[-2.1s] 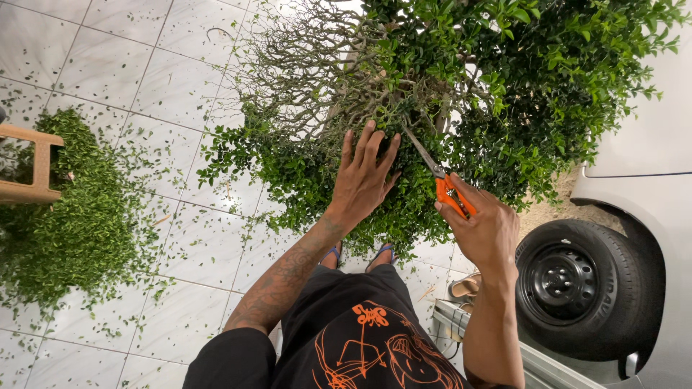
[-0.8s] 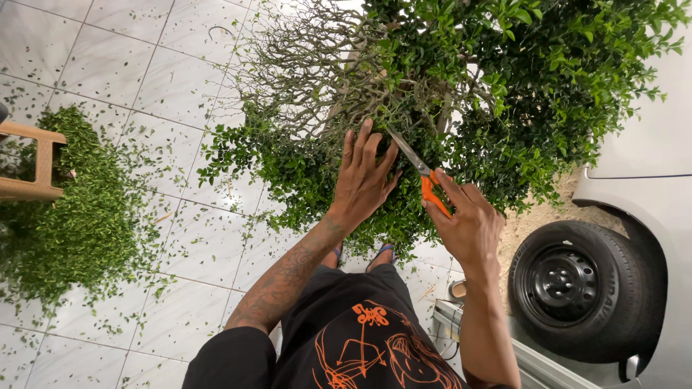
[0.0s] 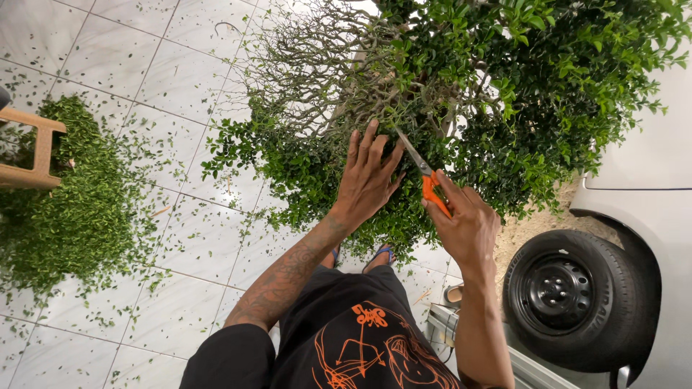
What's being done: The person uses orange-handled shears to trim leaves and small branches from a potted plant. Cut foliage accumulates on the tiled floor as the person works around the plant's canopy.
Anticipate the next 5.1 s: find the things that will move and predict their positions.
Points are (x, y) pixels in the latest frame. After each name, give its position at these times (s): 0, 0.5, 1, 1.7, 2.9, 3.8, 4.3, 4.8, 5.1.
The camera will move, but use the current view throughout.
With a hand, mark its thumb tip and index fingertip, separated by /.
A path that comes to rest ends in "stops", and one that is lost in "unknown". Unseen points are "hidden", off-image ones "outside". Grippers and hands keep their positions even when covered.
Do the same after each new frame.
orange-handled pruning shears: (428, 175) (428, 177) (452, 178) (443, 187) (445, 175) (440, 178) (429, 170) (435, 161) (424, 170)
left hand: (395, 163)/(414, 142) (387, 160)/(412, 145) (411, 157)/(372, 107) (400, 165)/(396, 145) (399, 166)/(392, 149) stops
right hand: (430, 201)/(441, 172) (430, 205)/(441, 173) (449, 211)/(468, 182) (441, 218)/(457, 190) (451, 204)/(454, 170) (446, 208)/(450, 172) (437, 197)/(439, 162) (444, 188)/(447, 157) (434, 195)/(435, 167)

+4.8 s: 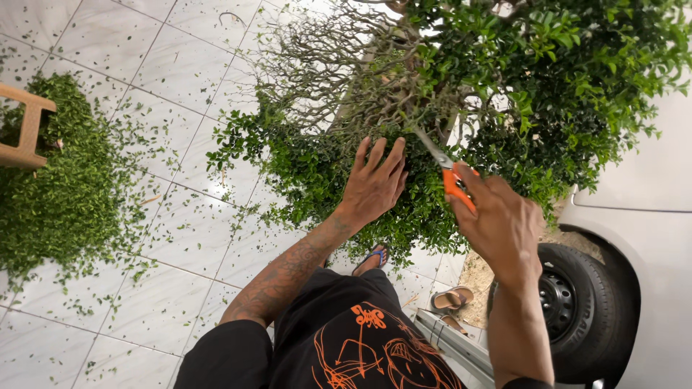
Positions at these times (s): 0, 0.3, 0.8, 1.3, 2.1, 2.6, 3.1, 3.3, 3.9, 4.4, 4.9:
orange-handled pruning shears: (450, 168) (437, 176) (440, 181) (439, 175) (441, 179) (438, 175) (441, 178) (442, 179) (434, 181) stops
right hand: (457, 195)/(462, 164) (446, 202)/(449, 174) (451, 204)/(448, 173) (448, 203)/(450, 172) (450, 207)/(452, 174) (442, 200)/(447, 172) (449, 204)/(450, 174) (449, 204)/(452, 175) (439, 208)/(444, 179) stops

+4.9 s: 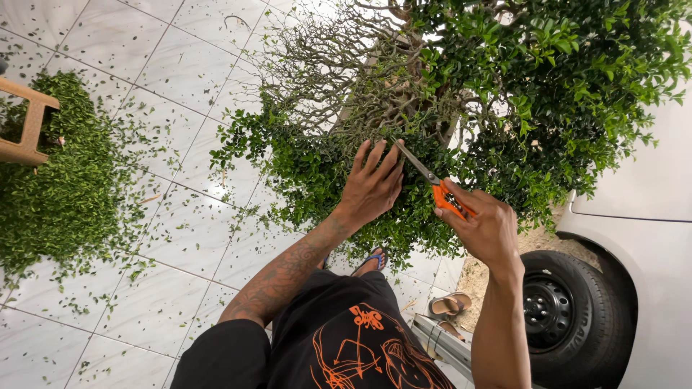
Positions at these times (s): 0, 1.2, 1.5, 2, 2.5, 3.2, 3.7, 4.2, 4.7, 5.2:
orange-handled pruning shears: (437, 184) (436, 183) (433, 181) (431, 181) (436, 179) (451, 185) (451, 173) (452, 181) (449, 174) (457, 174)
left hand: (406, 172)/(402, 160) (405, 173)/(402, 160) (405, 173)/(403, 160) (405, 174)/(405, 158) (406, 173)/(404, 157) (404, 172)/(404, 155) (406, 171)/(418, 143) stops
right hand: (441, 210)/(447, 183) (437, 212)/(443, 182) (435, 206)/(439, 179) (435, 206)/(439, 179) (447, 204)/(446, 177) (458, 216)/(467, 182) (443, 199)/(463, 174) (446, 206)/(466, 182) (445, 197)/(465, 174) (450, 201)/(470, 179)

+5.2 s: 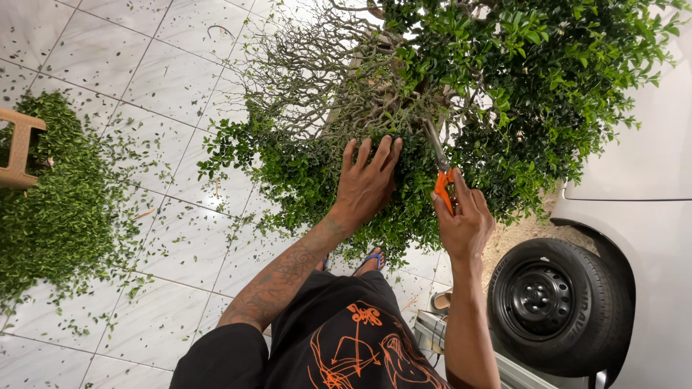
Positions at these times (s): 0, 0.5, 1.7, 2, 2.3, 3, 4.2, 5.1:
orange-handled pruning shears: (444, 170) (434, 174) (439, 167) (449, 168) (451, 158) (457, 150) (459, 188) (436, 195)
left hand: (390, 170)/(399, 141) (388, 169)/(398, 141) (388, 171)/(397, 142) (388, 169)/(399, 142) (389, 163)/(399, 137) (392, 162)/(398, 135) (418, 165)/(417, 134) (408, 177)/(413, 151)
right hand: (439, 197)/(458, 173) (434, 201)/(448, 177) (433, 187)/(446, 165) (443, 192)/(456, 167) (454, 182)/(462, 159) (462, 168)/(468, 146) (456, 217)/(475, 190) (430, 223)/(450, 200)

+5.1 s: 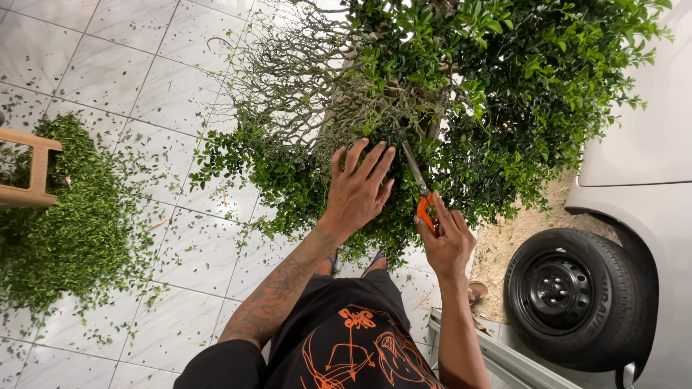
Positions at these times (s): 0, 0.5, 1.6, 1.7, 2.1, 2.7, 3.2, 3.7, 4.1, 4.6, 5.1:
orange-handled pruning shears: (425, 192) (434, 196) (423, 194) (426, 194) (426, 187) (438, 187) (431, 179) (429, 185) (434, 185) (439, 196) (434, 194)
right hand: (421, 221)/(439, 197) (428, 224)/(448, 199) (415, 221)/(428, 197) (416, 223)/(433, 198) (422, 214)/(439, 188) (442, 216)/(453, 187) (434, 208)/(442, 179) (433, 210)/(439, 184) (438, 213)/(447, 184) (440, 226)/(456, 198) (433, 221)/(445, 194)

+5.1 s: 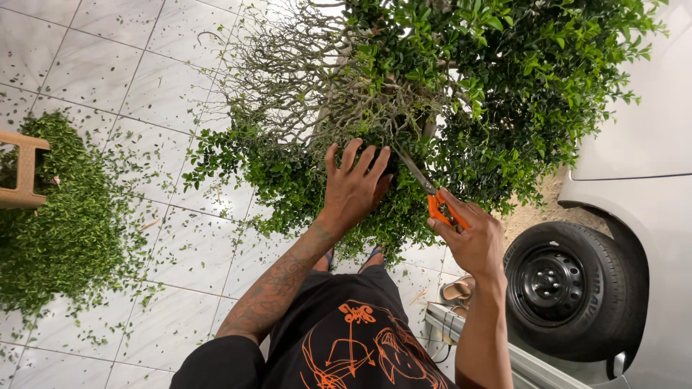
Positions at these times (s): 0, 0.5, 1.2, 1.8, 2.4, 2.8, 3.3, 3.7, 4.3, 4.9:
orange-handled pruning shears: (431, 192) (429, 191) (445, 200) (421, 189) (430, 205) (411, 179) (401, 178) (396, 174) (396, 172) (418, 200)
left hand: (389, 173)/(386, 150) (388, 173)/(385, 150) (386, 173)/(383, 147) (368, 163)/(363, 144) (365, 138)/(360, 124) (364, 140)/(359, 127) (365, 142)/(361, 131) (365, 143)/(361, 131) (365, 143)/(361, 132) (382, 122)/(368, 109)
right hand: (431, 220)/(443, 192) (429, 219)/(438, 192) (440, 231)/(454, 200) (423, 220)/(434, 191) (435, 240)/(447, 204) (411, 202)/(419, 182) (410, 192)/(396, 182) (403, 188)/(384, 194) (404, 188)/(391, 179) (423, 223)/(407, 212)

